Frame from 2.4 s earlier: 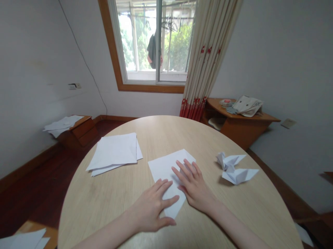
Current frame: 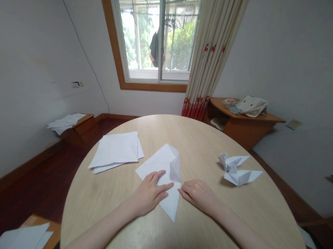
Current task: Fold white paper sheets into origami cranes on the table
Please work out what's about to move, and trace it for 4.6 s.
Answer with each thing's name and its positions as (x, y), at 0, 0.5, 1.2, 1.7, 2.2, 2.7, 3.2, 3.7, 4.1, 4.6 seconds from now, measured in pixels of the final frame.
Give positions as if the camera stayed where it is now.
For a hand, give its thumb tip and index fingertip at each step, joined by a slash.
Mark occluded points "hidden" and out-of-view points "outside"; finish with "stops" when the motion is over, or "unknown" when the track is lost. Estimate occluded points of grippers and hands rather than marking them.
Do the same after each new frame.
partly folded white paper sheet: (163, 177) (163, 177) (164, 177) (164, 179) (164, 179) (165, 178) (173, 173) (171, 173) (174, 174) (174, 174)
left hand: (165, 193)/(174, 185) (166, 193)/(174, 185) (165, 193)/(174, 185) (166, 195)/(173, 189) (170, 208)/(170, 185) (167, 203)/(168, 184) (170, 207)/(175, 189) (161, 208)/(177, 193) (167, 208)/(177, 195) (173, 201)/(176, 199)
right hand: (179, 188)/(185, 194) (176, 204)/(183, 212) (178, 219)/(185, 227) (181, 196)/(180, 202) (179, 189)/(169, 179) (182, 185)/(174, 179) (194, 186)/(184, 189) (191, 192)/(177, 182) (192, 194)/(179, 186) (195, 194)/(184, 197)

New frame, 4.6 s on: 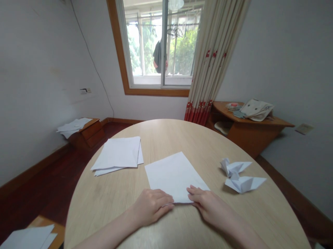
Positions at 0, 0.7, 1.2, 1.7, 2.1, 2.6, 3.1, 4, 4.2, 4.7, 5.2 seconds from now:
partly folded white paper sheet: (175, 179) (164, 194) (160, 206) (157, 210) (156, 212) (152, 219) (152, 219) (152, 222) stops
left hand: (172, 206)/(176, 204) (171, 202)/(156, 210) (167, 201)/(169, 204) (166, 190)/(174, 214) (174, 209)/(170, 216) (174, 236)/(169, 233) (174, 222)/(173, 217) (172, 220)/(175, 216) (170, 219)/(175, 214) (167, 217)/(175, 216) (172, 221)/(173, 214)
right hand: (195, 200)/(185, 203) (186, 193)/(187, 198) (180, 203)/(183, 211) (178, 208)/(179, 207) (183, 203)/(184, 205) (181, 204)/(183, 207) (181, 202)/(182, 207) (186, 198)/(186, 201) (186, 198)/(186, 201) (186, 198)/(186, 200) (189, 193)/(190, 195)

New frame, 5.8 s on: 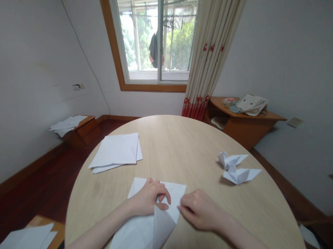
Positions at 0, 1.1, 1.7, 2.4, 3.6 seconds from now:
partly folded white paper sheet: (149, 216) (148, 218) (148, 217) (148, 216) (154, 206)
left hand: (167, 210)/(170, 206) (167, 209)/(168, 207) (167, 208)/(167, 208) (167, 202)/(165, 203) (178, 228)/(164, 197)
right hand: (181, 205)/(187, 213) (185, 195)/(194, 206) (188, 184)/(196, 195) (179, 186)/(181, 191) (185, 199)/(174, 188)

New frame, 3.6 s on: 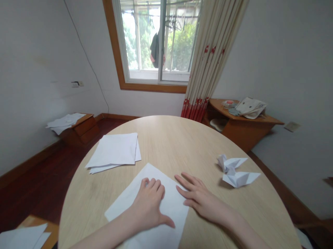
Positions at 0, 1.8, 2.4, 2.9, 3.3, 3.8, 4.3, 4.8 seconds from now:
partly folded white paper sheet: (151, 209) (170, 182) (174, 173) (174, 171) (175, 170) (177, 172) (180, 174) (179, 174)
left hand: (176, 231)/(162, 199) (163, 192)/(168, 179) (167, 200)/(170, 184) (165, 194)/(169, 185) (159, 186)/(166, 181) (162, 189)/(160, 192) (162, 190)/(159, 189) (161, 191)/(159, 193)
right hand: (183, 201)/(173, 190) (180, 203)/(172, 204) (181, 195)/(175, 180) (181, 205)/(173, 183) (189, 195)/(176, 191) (188, 184)/(190, 192) (191, 175)/(192, 180) (192, 175)/(191, 175)

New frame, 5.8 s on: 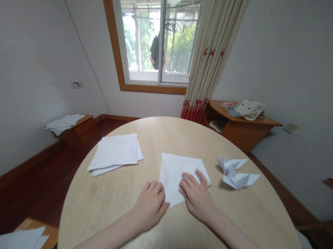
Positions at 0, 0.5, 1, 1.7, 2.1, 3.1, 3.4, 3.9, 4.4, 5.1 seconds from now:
partly folded white paper sheet: (180, 178) (181, 178) (181, 179) (176, 187) (176, 187) (168, 186) stops
left hand: (167, 202)/(164, 203) (167, 201)/(167, 199) (165, 203)/(174, 196) (174, 221)/(180, 202) (175, 224)/(180, 202) (171, 211)/(177, 199) (170, 209)/(175, 197) (171, 209)/(177, 198) (168, 205)/(177, 198) (169, 205)/(177, 198)
right hand: (183, 187)/(180, 190) (182, 186)/(180, 188) (184, 183)/(181, 188) (184, 189)/(181, 195) (183, 189)/(181, 195) (181, 182)/(176, 168) (185, 181)/(182, 174) (184, 189)/(189, 198) (185, 198)/(190, 208) (182, 214)/(188, 225)

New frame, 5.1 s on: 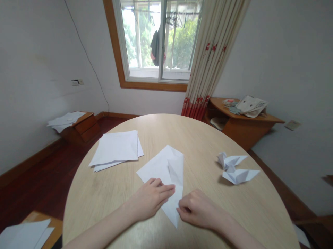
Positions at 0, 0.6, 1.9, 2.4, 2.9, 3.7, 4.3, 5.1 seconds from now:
left hand: (169, 199)/(176, 192) (168, 201)/(175, 191) (166, 202)/(174, 188) (166, 202)/(174, 189) (166, 202)/(174, 189) (166, 201)/(174, 189) (167, 201)/(174, 189) (159, 204)/(173, 189)
right hand: (182, 207)/(188, 217) (178, 200)/(188, 205) (179, 198)/(187, 201) (185, 205)/(179, 189) (184, 203)/(180, 191) (179, 230)/(176, 210) (177, 239)/(175, 218) (183, 236)/(175, 220)

